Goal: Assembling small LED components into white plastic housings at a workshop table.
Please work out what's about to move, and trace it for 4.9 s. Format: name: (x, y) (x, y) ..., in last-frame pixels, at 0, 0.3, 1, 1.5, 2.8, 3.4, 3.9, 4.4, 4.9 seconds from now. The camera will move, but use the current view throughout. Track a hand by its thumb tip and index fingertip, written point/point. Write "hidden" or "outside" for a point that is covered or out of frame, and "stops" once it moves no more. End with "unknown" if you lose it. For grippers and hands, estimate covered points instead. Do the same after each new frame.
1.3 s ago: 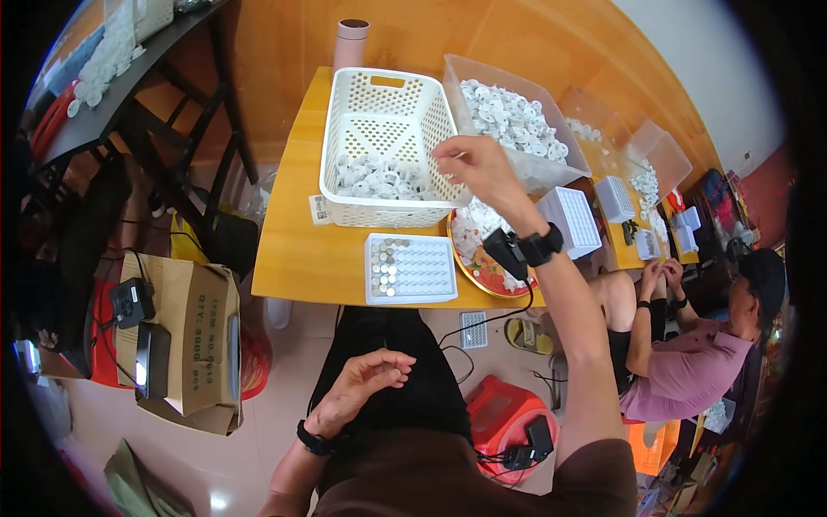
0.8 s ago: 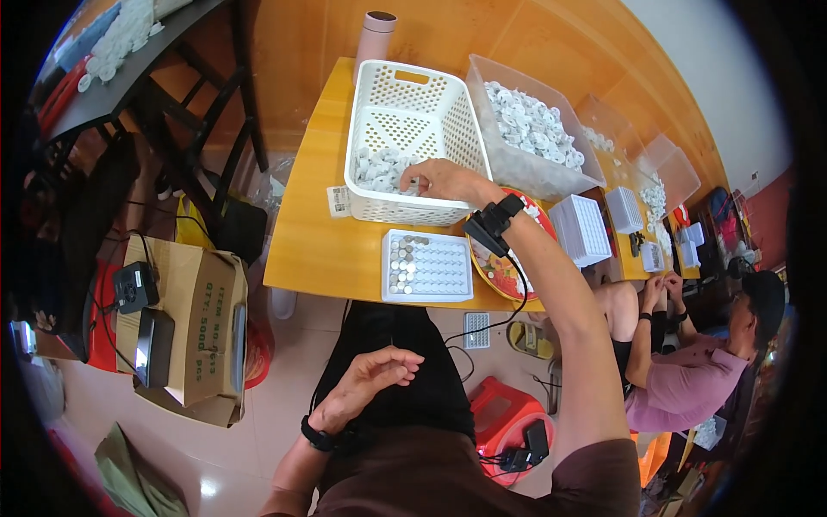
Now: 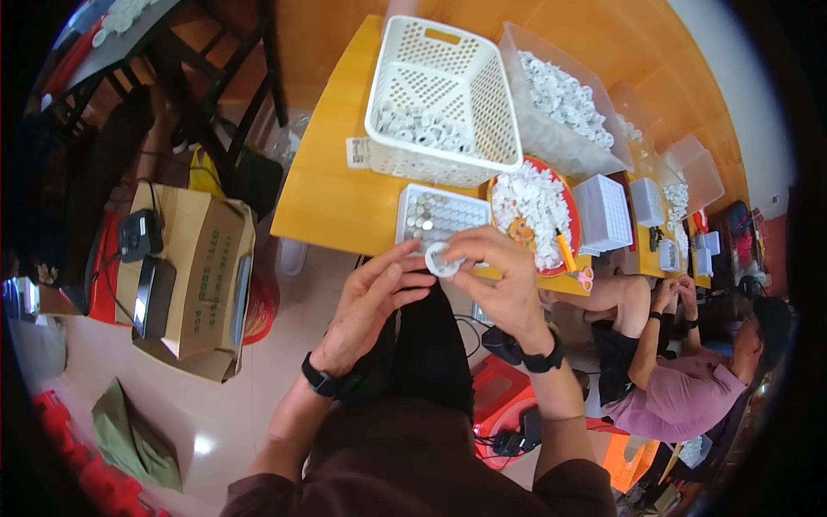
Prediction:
round white plastic housing: (442, 260) (433, 285) (431, 295) (423, 310) (414, 301) stops
silver button cell battery: hidden hidden hidden hidden hidden hidden (426, 212) (428, 215) (417, 296)
left hand: (401, 270)/(418, 247) (417, 286)/(431, 265) (409, 281)/(433, 276) (411, 308)/(429, 294) (399, 297)/(413, 280) (403, 298)/(416, 283) (401, 296)/(417, 283) (398, 295)/(415, 282) (397, 292)/(411, 279)
right hand: (455, 273)/(449, 253) (437, 297)/(440, 279) (434, 311)/(439, 277) (446, 277)/(442, 252) (427, 301)/(430, 296) (427, 305)/(427, 300) (434, 214)/(436, 209) (432, 217)/(438, 214) (426, 299)/(429, 291)

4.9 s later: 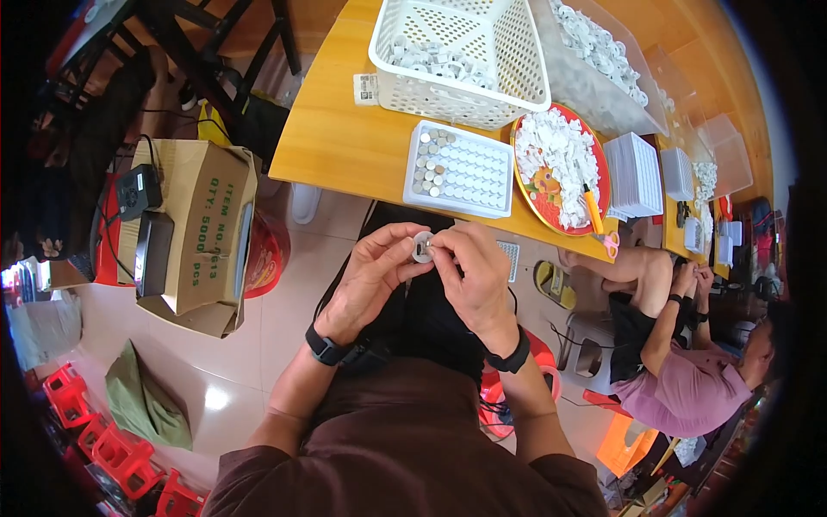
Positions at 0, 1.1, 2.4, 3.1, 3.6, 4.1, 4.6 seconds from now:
round white plastic housing: (423, 247) (427, 259) (448, 271) (442, 271) (442, 265) (444, 274) (446, 277)
small white plastic battery cover: hidden hidden (544, 183) (546, 193) (519, 221) (445, 273) (447, 274)
left hand: (407, 240)/(423, 226) (414, 252)/(428, 242) (434, 264)/(449, 257) (429, 263)/(444, 257) (426, 254)/(443, 249) (431, 261)/(448, 255) (435, 263)/(452, 260)
right hand: (438, 249)/(441, 240) (441, 258)/(445, 252) (550, 189)/(548, 180) (551, 199)/(556, 195) (527, 227)/(527, 218) (458, 274)/(451, 263) (456, 273)/(458, 261)

